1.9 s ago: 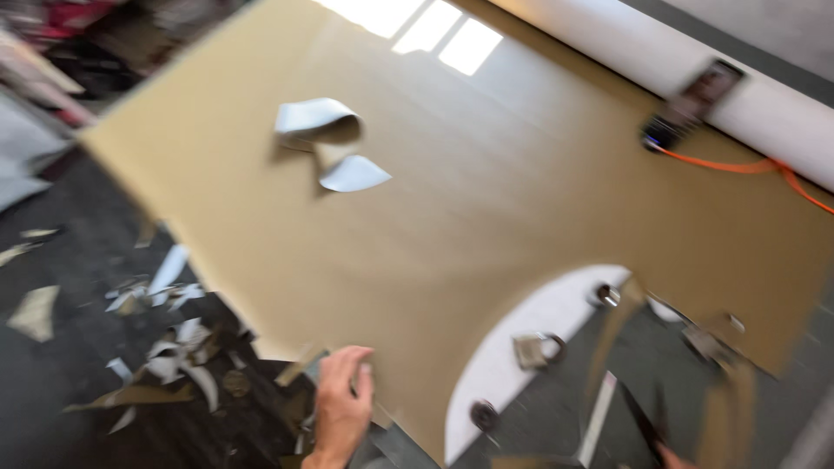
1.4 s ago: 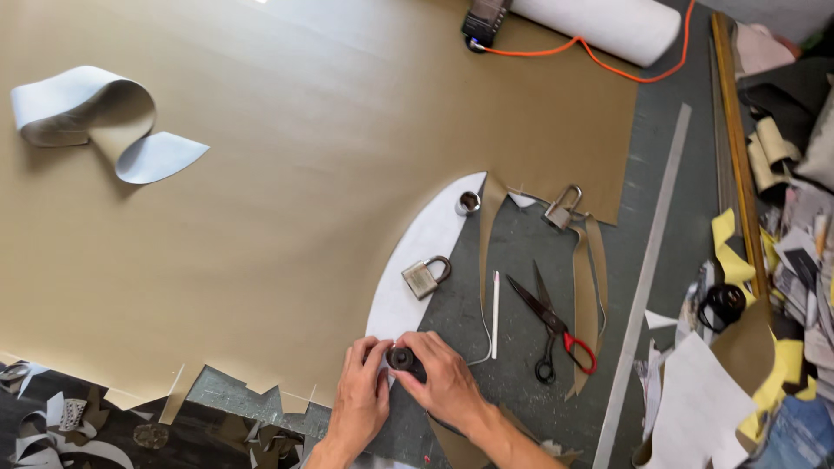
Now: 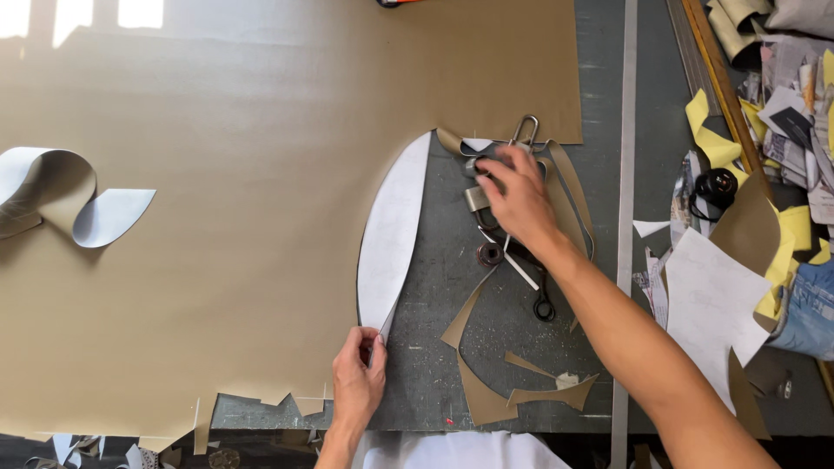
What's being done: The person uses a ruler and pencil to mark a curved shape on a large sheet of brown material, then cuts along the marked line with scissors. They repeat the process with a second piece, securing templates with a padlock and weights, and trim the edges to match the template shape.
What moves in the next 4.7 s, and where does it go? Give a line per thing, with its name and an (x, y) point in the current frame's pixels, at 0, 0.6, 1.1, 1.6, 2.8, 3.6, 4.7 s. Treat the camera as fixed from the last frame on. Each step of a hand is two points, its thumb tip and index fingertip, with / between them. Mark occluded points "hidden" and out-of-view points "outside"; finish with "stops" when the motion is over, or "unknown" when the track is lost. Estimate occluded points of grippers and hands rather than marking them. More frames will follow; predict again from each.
curved template piece, white on one side: (392, 234) (386, 236) (320, 252) (375, 222) (407, 247) (344, 249) (346, 247)
curved brown cut-out piece: hidden (398, 322) (398, 322) (398, 322) (390, 275) (399, 257) (399, 257)
white pencil: (513, 263) (513, 263) (526, 295) (518, 326) (535, 367) (444, 345) (450, 353)
left hand: (380, 339)/(379, 339) (342, 337)/(339, 330) (299, 347)/(281, 332) (399, 340)/(399, 320) (451, 327)/(416, 303) (376, 354)/(350, 319) (414, 372)/(398, 312)
right hand: (485, 184)/(486, 170) (536, 314)/(531, 284) (521, 324)/(511, 289) (514, 360)/(507, 334) (531, 360)/(525, 335) (425, 352)/(416, 338) (434, 349)/(419, 338)

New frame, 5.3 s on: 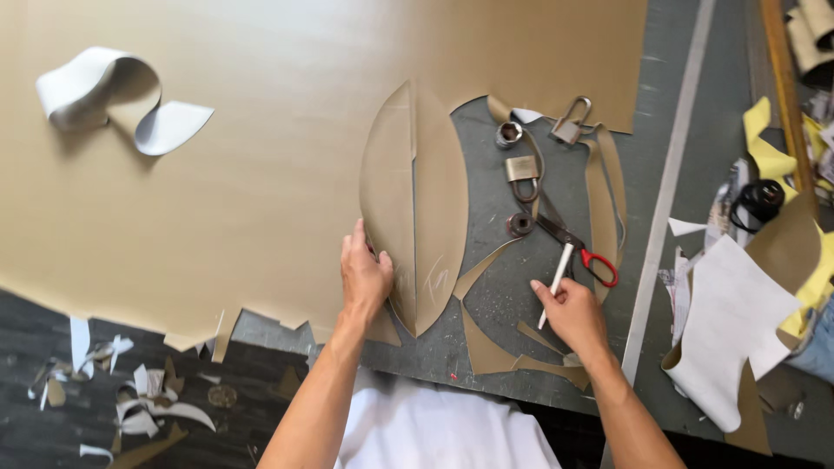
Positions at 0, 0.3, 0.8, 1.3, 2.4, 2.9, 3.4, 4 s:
curved template piece, white on one side: (388, 195) (430, 193) (449, 228) outside hidden hidden hidden hidden
curved brown cut-out piece: (442, 202) (462, 205) (460, 250) outside hidden hidden hidden hidden
white pencil: (555, 285) (532, 284) stops
left hand: (382, 253)/(358, 217) (446, 265)/(448, 225) (451, 289)/(465, 259) (396, 333)/(434, 313) (401, 311)/(449, 327) (460, 405)/(488, 389) (455, 397)/(470, 374) (397, 348)/(427, 351)
right hand: (536, 285)/(549, 298) (534, 298)/(547, 292) (487, 329)/(512, 302) outside (413, 361)/(417, 321) (377, 394)/(383, 400) (351, 374)/(359, 358) (426, 385)/(440, 305)

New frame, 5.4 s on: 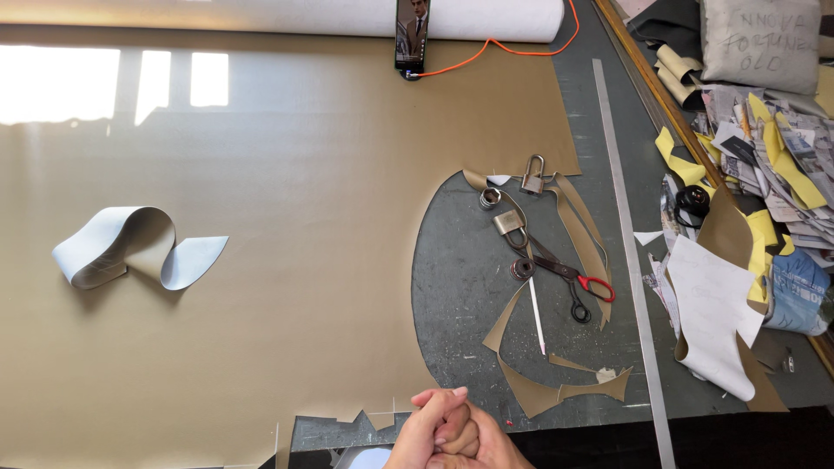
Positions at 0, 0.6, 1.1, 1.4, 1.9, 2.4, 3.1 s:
left hand: (458, 388)/(433, 431) (435, 374)/(460, 381) (441, 387)/(461, 421) (457, 413)/(453, 432) (496, 426)/(485, 430) (489, 427)/(501, 402) (473, 412)/(489, 383)
right hand: (435, 456)/(419, 403) (486, 388)/(488, 351) (499, 396)/(466, 365) (527, 400)/(468, 367) (492, 394)/(457, 390) (488, 387)/(455, 407) (485, 383)/(503, 438)

